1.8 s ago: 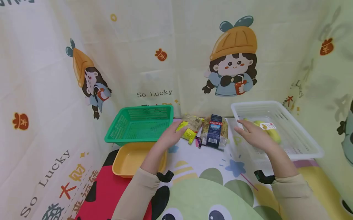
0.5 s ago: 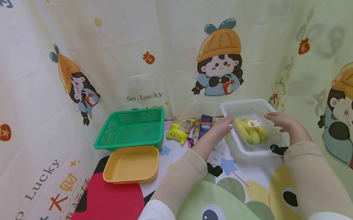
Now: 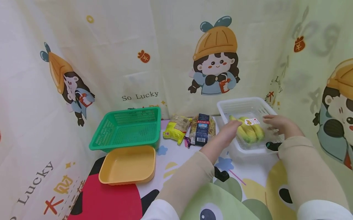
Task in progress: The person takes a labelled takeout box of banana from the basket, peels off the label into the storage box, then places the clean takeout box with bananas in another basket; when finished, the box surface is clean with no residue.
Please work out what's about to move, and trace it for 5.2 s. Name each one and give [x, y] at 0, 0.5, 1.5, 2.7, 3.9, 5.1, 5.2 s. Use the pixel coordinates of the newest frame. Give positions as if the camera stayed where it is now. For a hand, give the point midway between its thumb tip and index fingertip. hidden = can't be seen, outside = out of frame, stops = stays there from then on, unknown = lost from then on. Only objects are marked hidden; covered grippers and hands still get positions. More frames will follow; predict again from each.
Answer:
clear plastic box of bananas: [249, 131] [251, 129] [251, 127] [215, 117] [191, 132] [193, 145] [193, 145]
white banana label sticker: [252, 122] [253, 121] [254, 118] [218, 110] [191, 125] [194, 139] [194, 139]
left hand: [242, 121] [244, 121] [248, 126] [205, 118] [173, 130] stops
right hand: [267, 119] [270, 120] [269, 117] [234, 110] [215, 109] [205, 119] [205, 119]

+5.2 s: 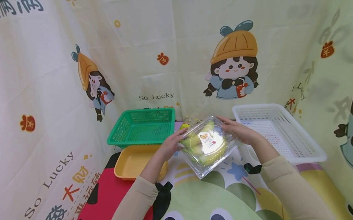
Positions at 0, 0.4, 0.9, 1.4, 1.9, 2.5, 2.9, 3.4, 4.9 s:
clear plastic box of bananas: [208, 147] [208, 140] [203, 137] [203, 142] [204, 151] [204, 158] stops
white banana label sticker: [208, 141] [208, 134] [201, 132] [200, 137] [201, 146] [201, 153] stops
left hand: [185, 132] [172, 125] [177, 126] [177, 131] [178, 139] [180, 149] unknown
right hand: [221, 122] [226, 122] [226, 124] [225, 128] [225, 136] [222, 143] [221, 142] [209, 146] [200, 148]

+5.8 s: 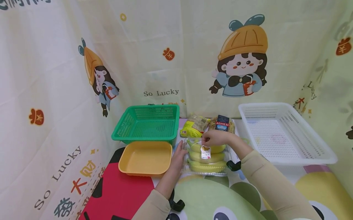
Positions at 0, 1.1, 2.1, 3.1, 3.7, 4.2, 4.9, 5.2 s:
white banana label sticker: [206, 153] [206, 152] [207, 152] [207, 152] [207, 151] [209, 144] [207, 139] [206, 140]
right hand: [205, 147] [205, 146] [211, 147] [210, 148] [214, 146] [211, 144] [208, 140] [208, 140]

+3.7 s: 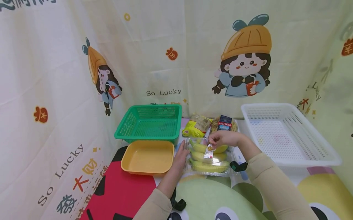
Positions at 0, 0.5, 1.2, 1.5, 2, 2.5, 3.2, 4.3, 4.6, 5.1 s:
white banana label sticker: [209, 152] [212, 144] [210, 139] [209, 140] [208, 139] [208, 134] [198, 134] [151, 149] [149, 153] [148, 155]
left hand: [186, 146] [186, 146] [174, 143] [143, 140] [122, 146] [126, 150] [130, 150] stops
right hand: [217, 146] [214, 145] [210, 141] [210, 140] [210, 138] [210, 135] [199, 134] [151, 150] [148, 155] [148, 156]

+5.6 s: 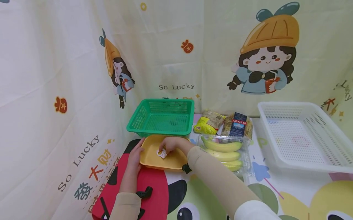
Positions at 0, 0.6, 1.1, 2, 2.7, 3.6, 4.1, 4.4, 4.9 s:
left hand: [143, 144] [143, 144] [143, 144] [142, 144] [140, 144] [151, 135] [191, 136] [196, 136] [198, 140]
right hand: [162, 153] [165, 154] [170, 154] [215, 137] [246, 140] [247, 143] [248, 143] [248, 144] [246, 146]

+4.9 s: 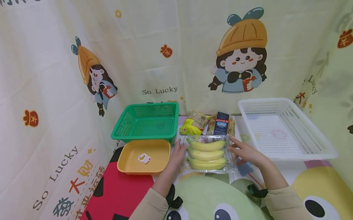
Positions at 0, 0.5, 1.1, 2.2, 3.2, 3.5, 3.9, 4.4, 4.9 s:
clear plastic box of bananas: [207, 154] [207, 154] [204, 144] [178, 122] [158, 117] [154, 118] [153, 120] [153, 122] [153, 124]
left hand: [183, 142] [182, 143] [177, 132] [154, 115] [135, 110] [130, 112] [129, 112] [128, 115] [129, 118]
right hand: [229, 143] [229, 143] [226, 133] [201, 112] [177, 108] [171, 110] [168, 112] [164, 110] [160, 115]

